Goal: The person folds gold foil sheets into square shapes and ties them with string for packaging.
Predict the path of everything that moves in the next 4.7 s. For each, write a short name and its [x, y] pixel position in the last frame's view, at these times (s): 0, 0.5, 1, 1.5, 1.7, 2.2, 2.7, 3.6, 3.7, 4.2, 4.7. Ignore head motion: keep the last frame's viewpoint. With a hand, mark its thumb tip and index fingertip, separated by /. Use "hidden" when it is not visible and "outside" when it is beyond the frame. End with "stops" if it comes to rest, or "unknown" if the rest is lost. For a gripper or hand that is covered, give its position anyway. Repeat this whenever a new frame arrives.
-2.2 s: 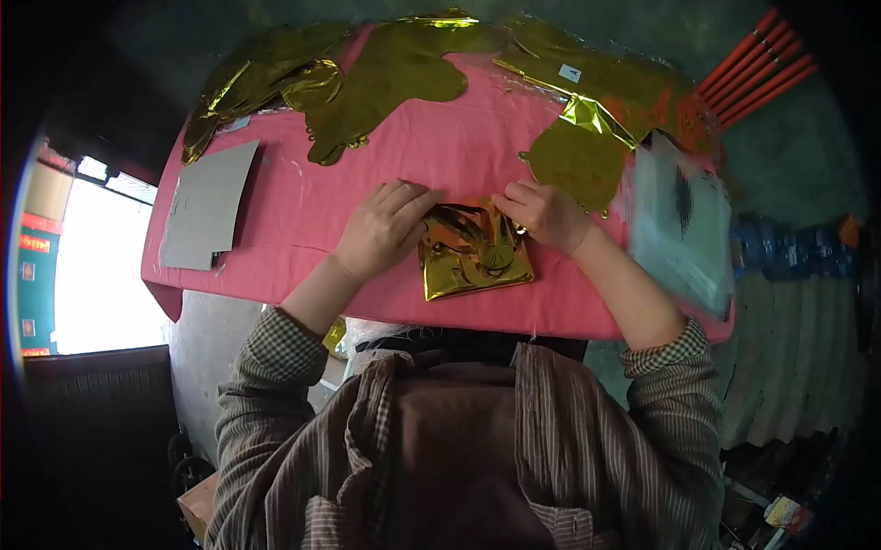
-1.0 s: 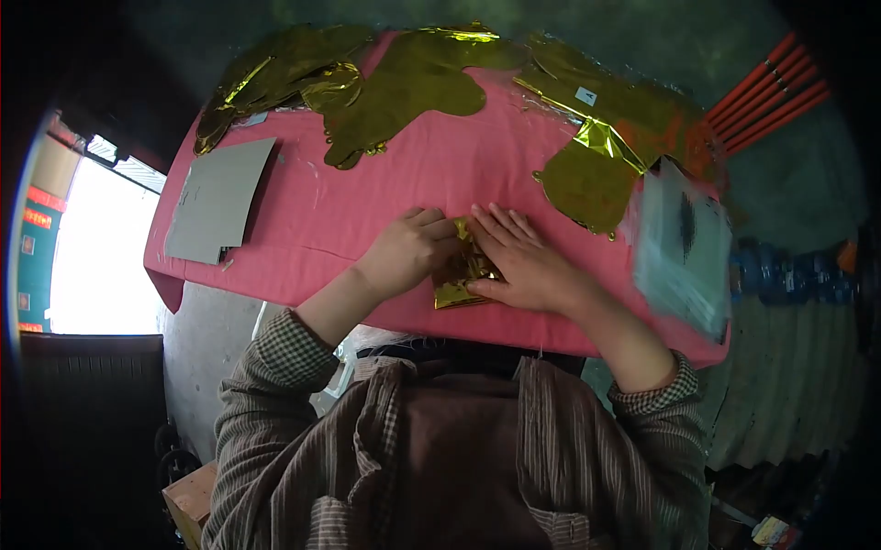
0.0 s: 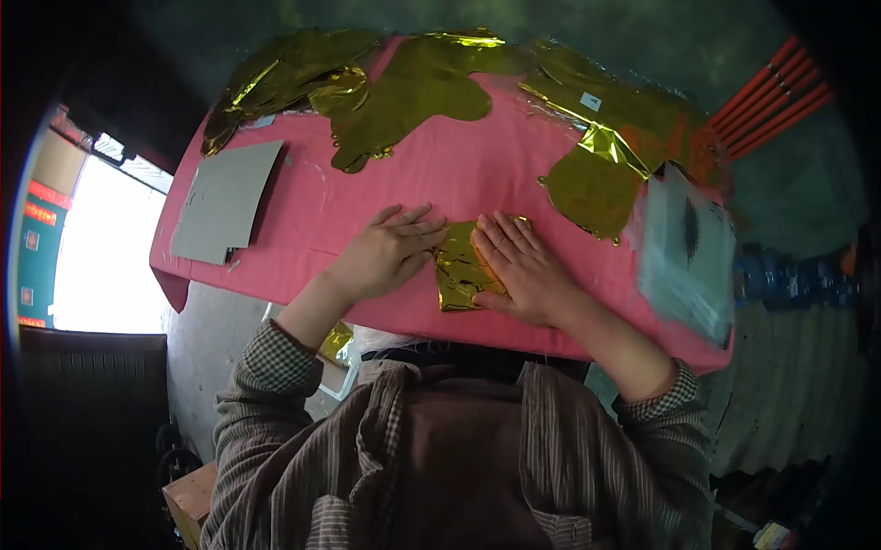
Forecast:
left hand: [424, 255]/[442, 228] [484, 267]/[491, 209] unknown
right hand: [481, 297]/[482, 229] [490, 283]/[493, 226] [535, 223]/[531, 215] [534, 222]/[532, 217] [519, 233]/[517, 209] [491, 278]/[500, 222] [496, 275]/[501, 222] stops

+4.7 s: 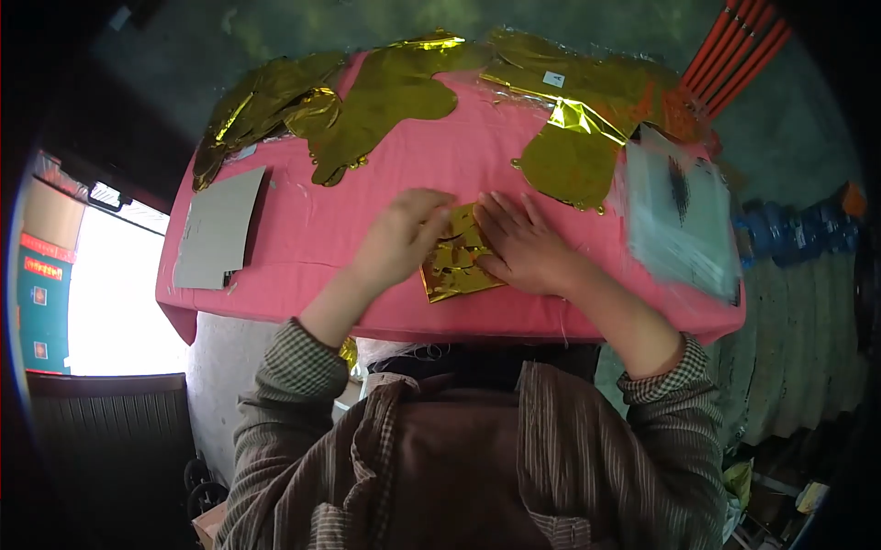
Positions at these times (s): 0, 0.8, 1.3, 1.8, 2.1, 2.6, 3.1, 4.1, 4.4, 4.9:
right hand: [483, 259]/[484, 206] [538, 236]/[536, 227] [528, 233]/[526, 224] [517, 229]/[519, 226] [509, 230]/[517, 229] [505, 261]/[512, 256] [524, 250]/[524, 236] [505, 225]/[521, 222] [533, 231]/[539, 227] [515, 225]/[518, 222]

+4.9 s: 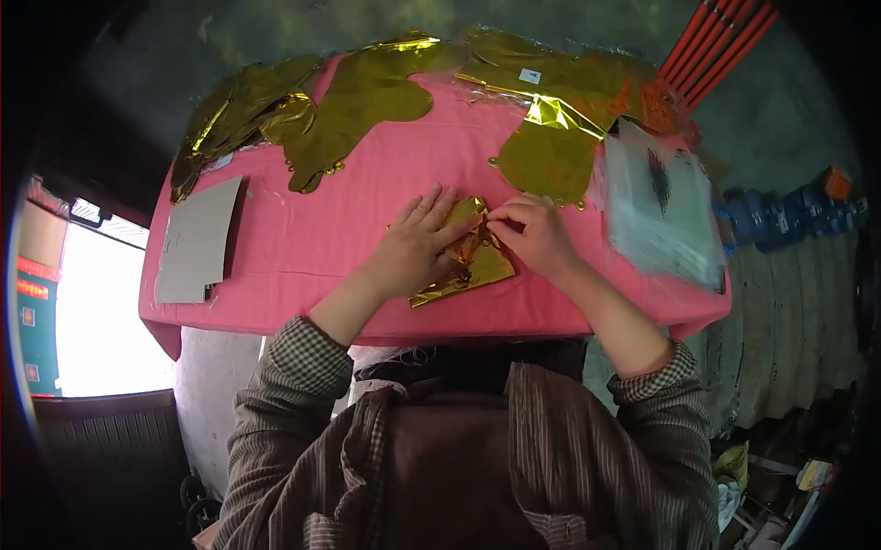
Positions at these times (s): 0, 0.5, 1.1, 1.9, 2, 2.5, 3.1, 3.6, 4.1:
left hand: [451, 256]/[477, 215] [451, 254]/[473, 212] [463, 252]/[474, 214] [460, 251]/[475, 213] [462, 250]/[473, 207] [458, 251]/[468, 207] [426, 212]/[424, 175] [441, 287]/[446, 243] [440, 287]/[443, 241]
right hand: [494, 225]/[498, 221] [488, 243]/[489, 232] [502, 255]/[502, 238] [493, 279]/[489, 236] [493, 281]/[489, 237] [475, 252]/[478, 202] [475, 264]/[480, 207] [474, 264]/[478, 205] [465, 264]/[456, 211]

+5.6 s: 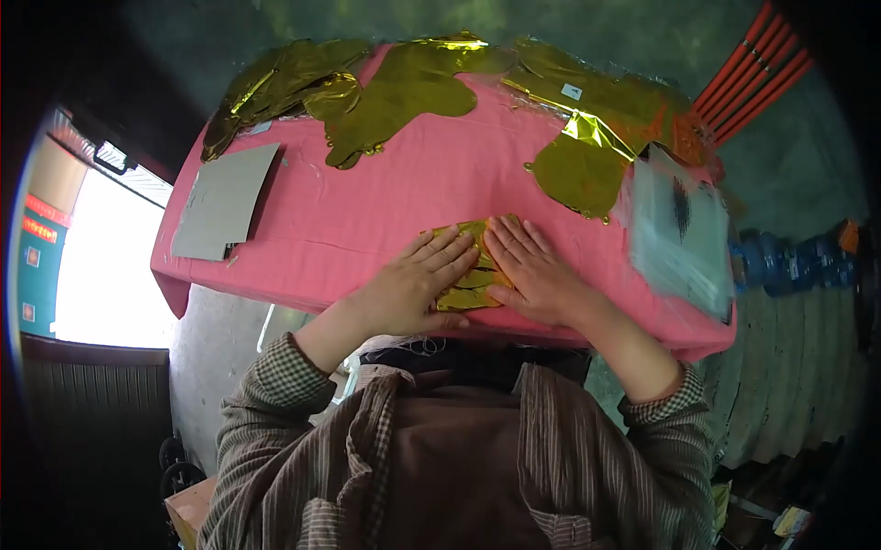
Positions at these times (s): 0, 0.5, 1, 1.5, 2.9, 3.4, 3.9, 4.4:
folded gold foil square: [472, 264] [474, 261] [475, 253] [486, 208] [481, 187] [481, 188] [482, 187] [486, 181]
left hand: [464, 321]/[472, 250] [467, 313]/[477, 246] [469, 283]/[471, 276] [451, 224]/[454, 218] [445, 207]/[445, 216] [433, 204]/[434, 214] [256, 203]/[245, 205] [224, 182]/[222, 187]
right hand: [493, 288]/[492, 230] [492, 282]/[492, 224] [495, 274]/[495, 221] [557, 190]/[532, 173] [520, 189]/[515, 185] [521, 188]/[519, 189] [522, 189]/[522, 190] [528, 184]/[532, 188]

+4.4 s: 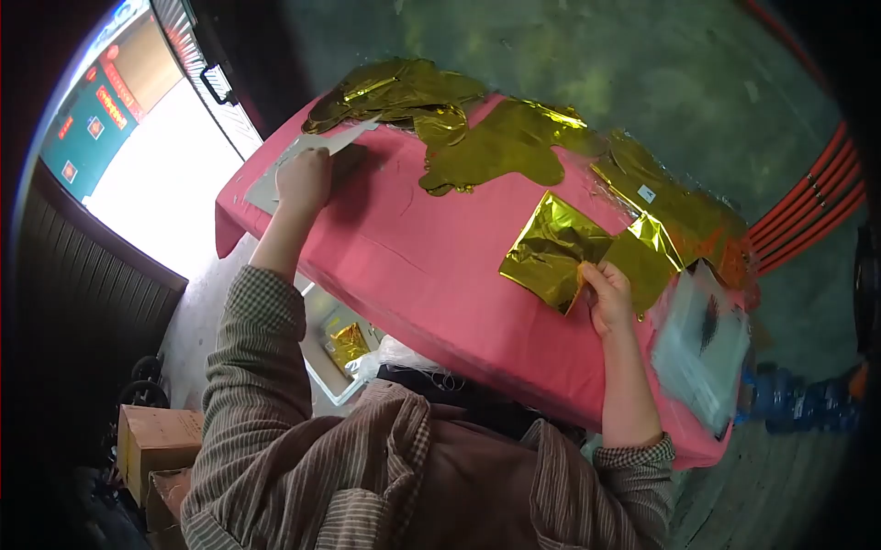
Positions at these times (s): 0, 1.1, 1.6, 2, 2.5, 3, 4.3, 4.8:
folded gold foil square: [553, 252] [569, 244] [539, 278] stops
grey cardboard backing card: [307, 168] [502, 280] [521, 283] stops
left hand: [328, 159]/[323, 162] [485, 270]/[472, 251] [502, 261]/[509, 246] [534, 312]/[556, 278] [532, 314]/[553, 283] [513, 290]/[519, 249] [546, 313]/[563, 262] [547, 313]/[563, 263]
right hand: [587, 265]/[589, 270] [597, 260]/[596, 260] [569, 278]/[570, 284] [564, 283]/[567, 285] [555, 315]/[576, 259] unknown

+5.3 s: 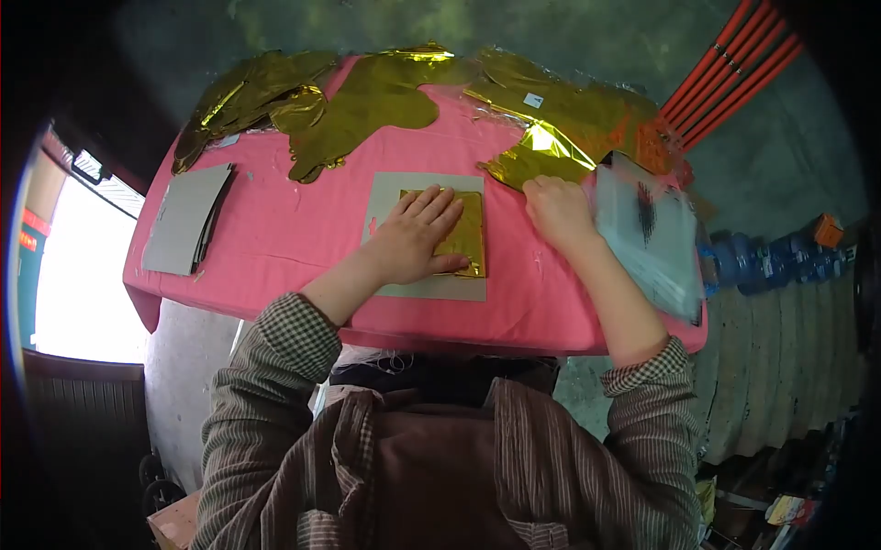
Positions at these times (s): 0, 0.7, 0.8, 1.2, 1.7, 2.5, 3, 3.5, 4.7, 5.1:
unfolded gold foil shape: [556, 139] [542, 151] [543, 153] [539, 159] hidden hidden [540, 158] hidden [545, 149] [535, 144]
left hand: [460, 260]/[458, 201] [460, 260]/[452, 197] [461, 260]/[452, 198] [461, 256]/[453, 194] [418, 265]/[418, 204] [455, 271]/[458, 216] [444, 251]/[438, 195] [433, 249]/[426, 192] unknown
right hand: [535, 201]/[537, 199] [492, 236]/[507, 229] [481, 219]/[489, 206] [462, 229]/[469, 190] unknown

